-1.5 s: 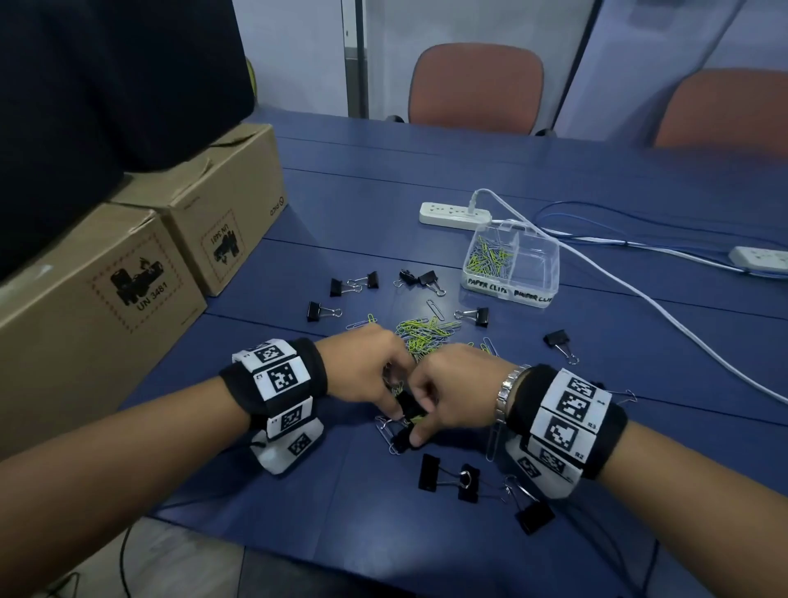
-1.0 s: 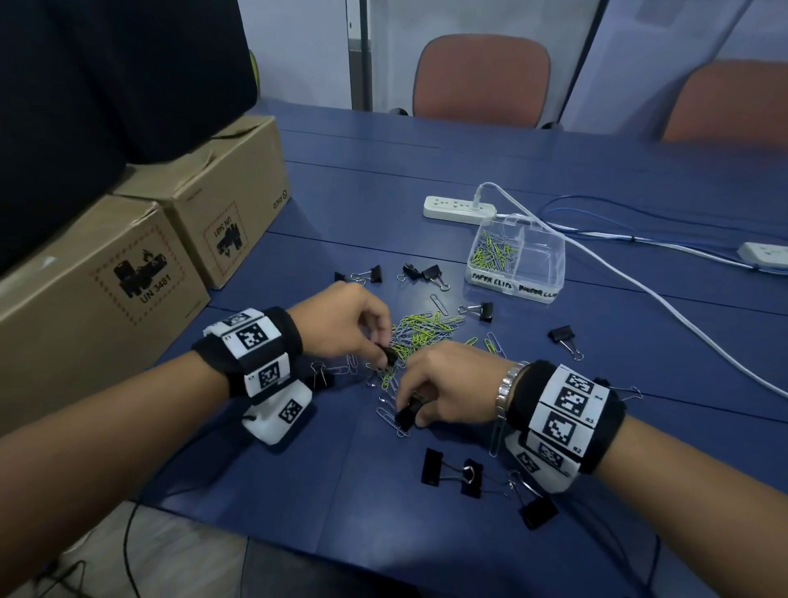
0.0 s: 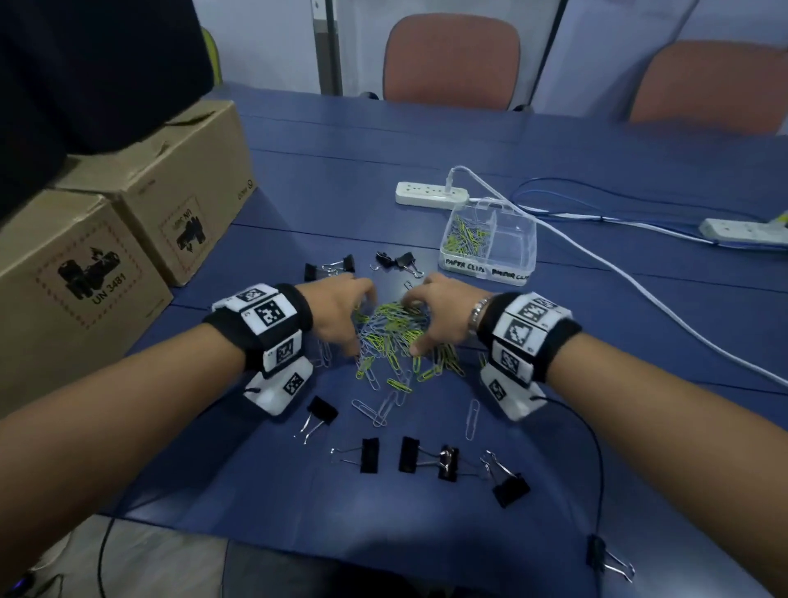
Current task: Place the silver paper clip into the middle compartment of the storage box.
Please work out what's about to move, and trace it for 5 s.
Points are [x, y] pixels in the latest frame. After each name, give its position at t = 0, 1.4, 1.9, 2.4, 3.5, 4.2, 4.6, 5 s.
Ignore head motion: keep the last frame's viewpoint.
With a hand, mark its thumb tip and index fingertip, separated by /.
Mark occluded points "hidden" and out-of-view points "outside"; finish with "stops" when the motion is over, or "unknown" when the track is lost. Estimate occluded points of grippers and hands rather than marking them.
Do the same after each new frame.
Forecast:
bunch of yellow and silver paper clips: [400, 323] [394, 296] [389, 246] [430, 177] [483, 207] [464, 237] [464, 237] hidden
yellow paper clip: hidden hidden [363, 267] [390, 217] hidden [398, 219] stops
left hand: [353, 356]/[370, 307] [356, 312]/[351, 302] [350, 279]/[352, 271] [378, 238]/[380, 230] [446, 202]/[442, 201] [386, 211]/[386, 213] [395, 212]/[397, 214] [399, 307]/[395, 298]
right hand: [408, 357]/[404, 303] [392, 306]/[391, 292] [394, 264]/[400, 250] [431, 199]/[438, 188] [473, 207]/[485, 209] [461, 216]/[475, 216] [475, 198]/[480, 203] [466, 281]/[468, 278]

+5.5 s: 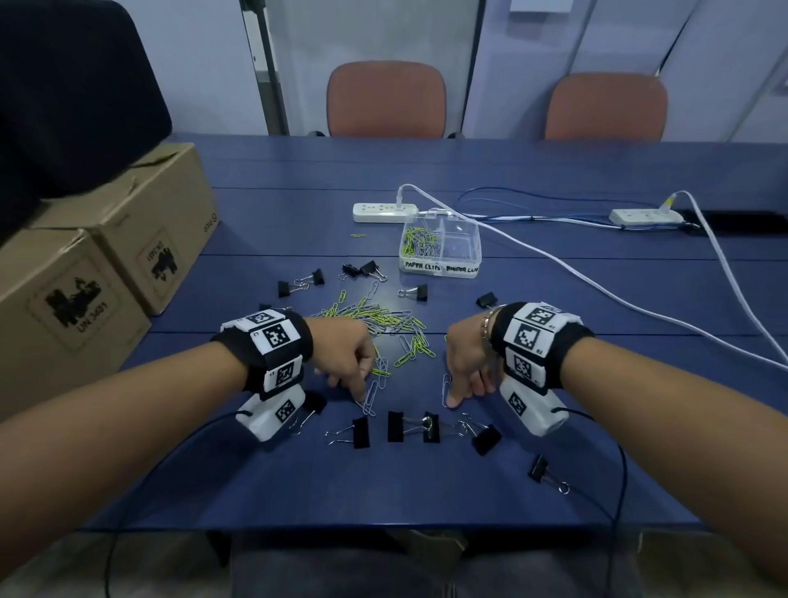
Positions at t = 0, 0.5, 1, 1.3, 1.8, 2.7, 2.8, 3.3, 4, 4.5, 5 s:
bunch of yellow and silver paper clips: hidden hidden hidden hidden [376, 324] [373, 319] [373, 318] [369, 296] [418, 222] [417, 238] hidden
bunch of yellow and silver paper clips: hidden hidden hidden hidden [399, 329] [403, 323] [404, 322] [424, 300] [470, 262] [458, 223] [424, 241]
left hand: [365, 398]/[356, 381] [388, 368]/[365, 366] [363, 324]/[352, 311] [356, 309]/[338, 302] [383, 310]/[386, 289] [368, 330]/[380, 313] [366, 328]/[378, 314] [370, 305]/[377, 292] [421, 223]/[423, 214] [419, 228]/[428, 225] [373, 215]/[387, 213]
right hand: [451, 407]/[469, 395] [453, 366]/[467, 362] [434, 312]/[431, 318] [428, 314]/[435, 320] [398, 341]/[412, 323] [417, 324]/[412, 323] [421, 319]/[413, 321] [427, 306]/[427, 297] [470, 265]/[472, 255] [455, 228]/[460, 220] [426, 217]/[431, 216]

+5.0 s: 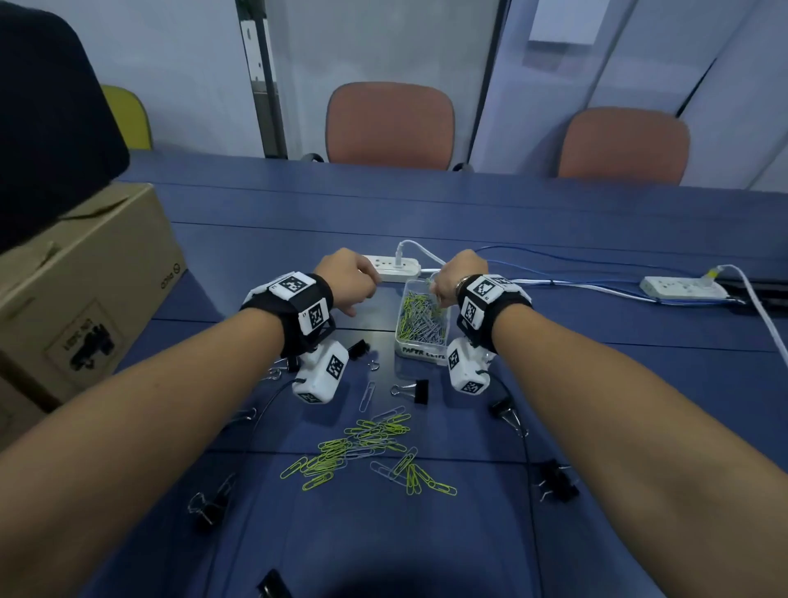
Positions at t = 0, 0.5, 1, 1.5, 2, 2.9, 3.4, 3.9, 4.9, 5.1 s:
bunch of yellow and silver paper clips: hidden hidden hidden [342, 446] [341, 451] [340, 394] [415, 330] [420, 320] hidden hidden
bunch of yellow and silver paper clips: hidden hidden hidden [376, 451] [371, 453] [391, 408] [484, 349] [450, 297] [420, 323] hidden
left hand: [366, 289]/[382, 287] [351, 329]/[365, 335] [336, 414]/[369, 409] [343, 475]/[352, 420] [336, 494]/[353, 435] [331, 405]/[335, 401] [423, 323]/[417, 318] [427, 318]/[414, 316] [388, 301]/[397, 306] [345, 427]/[352, 398]
right hand: [430, 285]/[436, 281] [425, 288]/[419, 290] [400, 403]/[372, 412] [406, 445]/[386, 434] [370, 475]/[380, 430] [393, 410]/[393, 399] [465, 336]/[476, 329] [441, 291]/[450, 284] [430, 288]/[422, 290] [410, 397]/[396, 388]

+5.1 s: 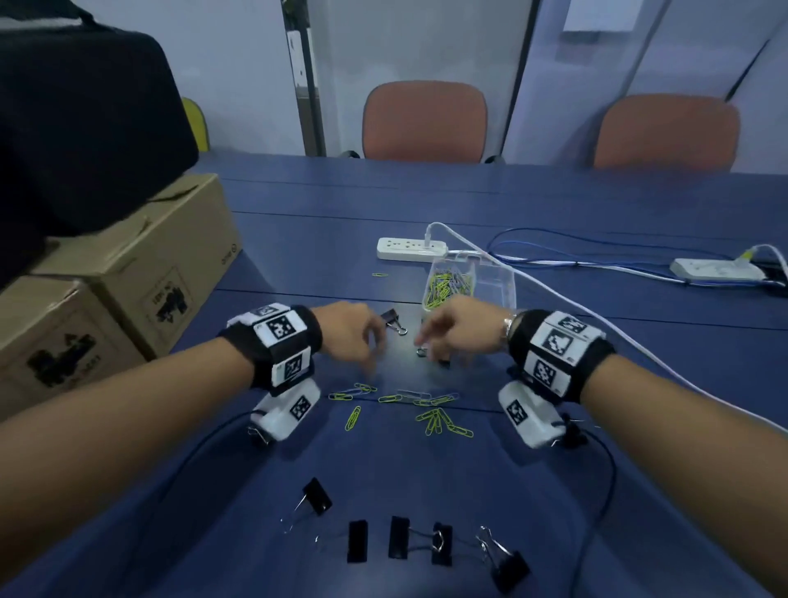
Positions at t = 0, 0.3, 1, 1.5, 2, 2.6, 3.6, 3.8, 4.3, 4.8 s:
small bunch of paper clips: [352, 392] [365, 393] [393, 406] [400, 414] [397, 410] [397, 408] [444, 292] hidden hidden hidden
small bunch of paper clips: [426, 398] [422, 400] [416, 413] [419, 417] [419, 418] [423, 413] [466, 290] hidden hidden hidden
left hand: [376, 374]/[382, 351] [355, 441]/[360, 380] [391, 419]/[390, 398] [383, 415]/[387, 409] [379, 409]/[392, 402] [384, 405]/[387, 400] [448, 288]/[441, 288] [423, 273]/[424, 279] [345, 379]/[368, 372] [380, 404]/[389, 397]
right hand: [433, 351]/[421, 344] [446, 438]/[433, 387] [421, 425]/[431, 416] [440, 409]/[426, 413] [439, 411]/[422, 418] [440, 407]/[428, 411] [464, 278]/[471, 283] [450, 267]/[462, 269] [439, 292]/[432, 292] [449, 451]/[411, 422]

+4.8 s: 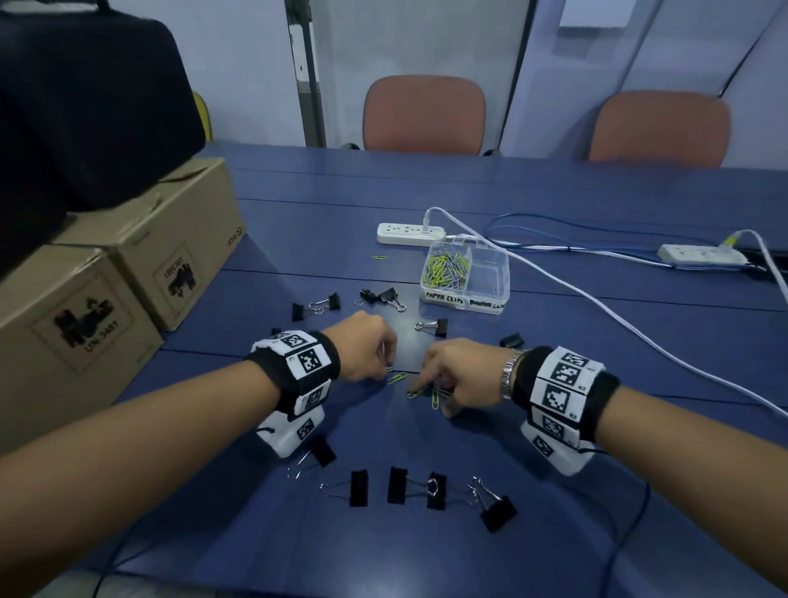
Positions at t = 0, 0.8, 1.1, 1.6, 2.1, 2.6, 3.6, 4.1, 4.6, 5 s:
few yellow paper clips: [436, 396] [439, 409] [438, 405] [438, 414] [443, 409] [479, 314] [459, 258] [454, 256] hidden hidden
left hand: [379, 370]/[388, 365] [407, 388]/[407, 387] [402, 390]/[408, 386] [401, 388]/[407, 385] [404, 380]/[411, 378] [427, 267]/[431, 267] [434, 267]/[440, 267] [442, 263]/[432, 272] [407, 275]/[410, 281] [400, 314]/[405, 314]
right hand: [444, 412]/[408, 388] [470, 395]/[446, 404] [469, 397]/[444, 403] [462, 402]/[440, 407] [460, 399]/[447, 406] [475, 307]/[475, 300] [461, 248]/[457, 246] [450, 252]/[453, 248] [443, 243]/[449, 246] [431, 337]/[432, 334]

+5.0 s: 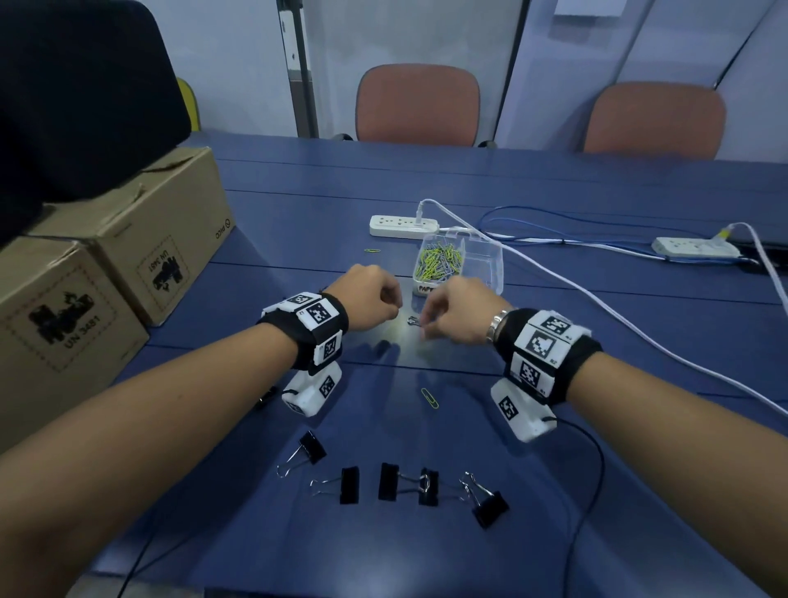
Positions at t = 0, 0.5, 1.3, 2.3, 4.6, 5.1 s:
yellow paper clip: [373, 250] [373, 250] hidden [440, 247] hidden hidden
yellow paper clip: [428, 397] [428, 394] [424, 397] [461, 249] hidden hidden
left hand: [392, 308]/[398, 308] [402, 328]/[406, 333] [373, 251]/[382, 251] [430, 260]/[437, 253] unknown
right hand: [423, 332]/[425, 329] [435, 400]/[427, 394] [442, 385]/[428, 395] [472, 258]/[462, 255] unknown

